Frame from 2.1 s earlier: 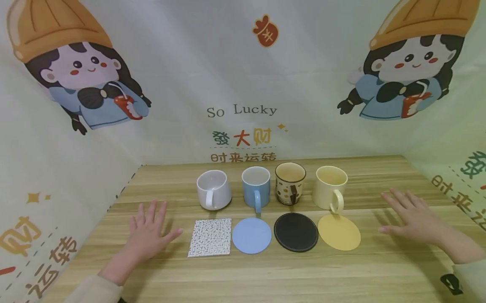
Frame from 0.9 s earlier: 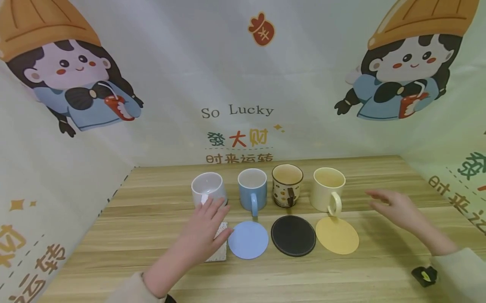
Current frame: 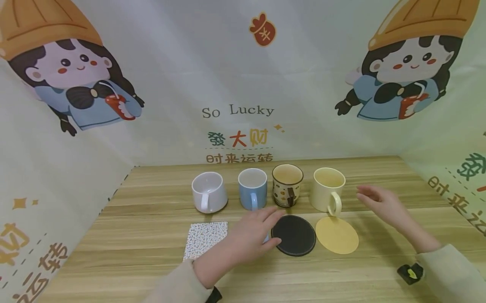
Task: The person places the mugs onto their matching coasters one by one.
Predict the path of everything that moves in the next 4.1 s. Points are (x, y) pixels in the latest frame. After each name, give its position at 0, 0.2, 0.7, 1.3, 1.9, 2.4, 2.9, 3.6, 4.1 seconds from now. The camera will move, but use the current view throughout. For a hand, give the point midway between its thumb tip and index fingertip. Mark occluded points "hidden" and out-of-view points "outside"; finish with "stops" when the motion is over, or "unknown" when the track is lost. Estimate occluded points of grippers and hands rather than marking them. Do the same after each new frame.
left hand: (274, 220) (281, 222) (296, 227) (306, 235) (317, 238) (323, 254) (326, 260) stops
right hand: (343, 188) (340, 189) (334, 191) (328, 193) (325, 195) (323, 198) (323, 200) stops

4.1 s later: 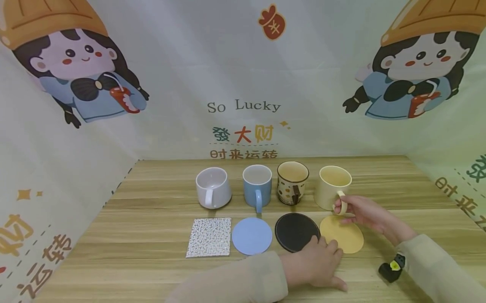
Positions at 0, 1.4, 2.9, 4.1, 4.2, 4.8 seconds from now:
pale yellow mug: (333, 188) (334, 188) (341, 196) (348, 206) (348, 207) (349, 211)
right hand: (325, 198) (333, 193) (347, 202) (357, 213) (357, 213) (359, 218)

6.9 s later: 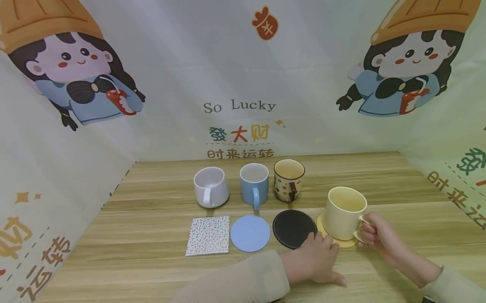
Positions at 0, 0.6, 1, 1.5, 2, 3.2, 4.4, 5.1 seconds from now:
left hand: (330, 256) (329, 256) (329, 257) (329, 257) (329, 254) (289, 239) (286, 256) (285, 256)
right hand: (354, 219) (352, 221) (352, 223) (349, 222) (351, 225) (317, 184) (288, 186) (278, 187)

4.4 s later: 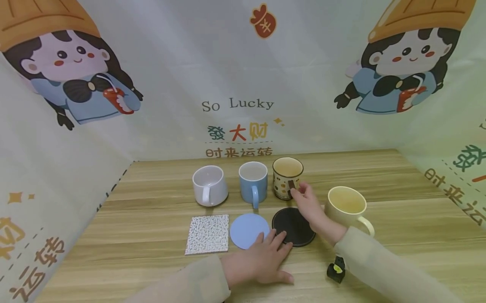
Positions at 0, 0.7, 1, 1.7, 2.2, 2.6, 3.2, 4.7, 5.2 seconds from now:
patterned beige mug with brown handle: (287, 178) (287, 178) (287, 178) (286, 179) (286, 179) (286, 179) (288, 183) (293, 196) (295, 200)
right hand: (287, 184) (277, 185) (279, 186) (280, 187) (283, 186) (284, 186) (287, 189) (294, 200) (297, 204)

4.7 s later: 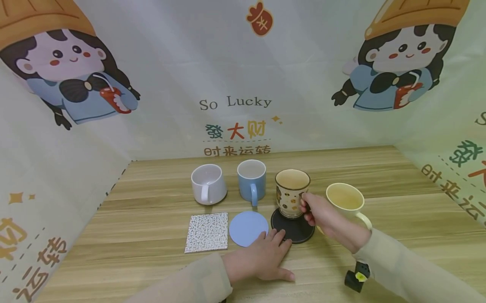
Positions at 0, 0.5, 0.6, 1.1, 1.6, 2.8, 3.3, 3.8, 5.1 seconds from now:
patterned beige mug with brown handle: (292, 194) (293, 197) (294, 197) (294, 199) (293, 202) (295, 204) stops
right hand: (293, 197) (296, 201) (296, 201) (296, 203) (295, 208) (295, 215) (295, 215) (301, 211) (258, 248)

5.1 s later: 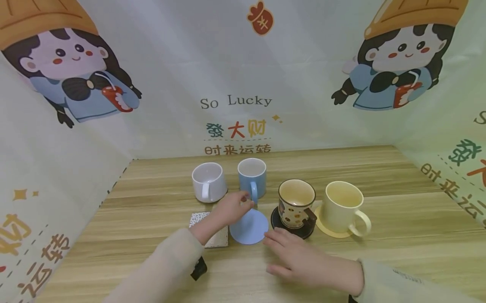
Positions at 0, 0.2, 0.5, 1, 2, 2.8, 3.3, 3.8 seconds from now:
left hand: (246, 195) (247, 191) (251, 190) (252, 190) (250, 186) (246, 185) (243, 184) (239, 183)

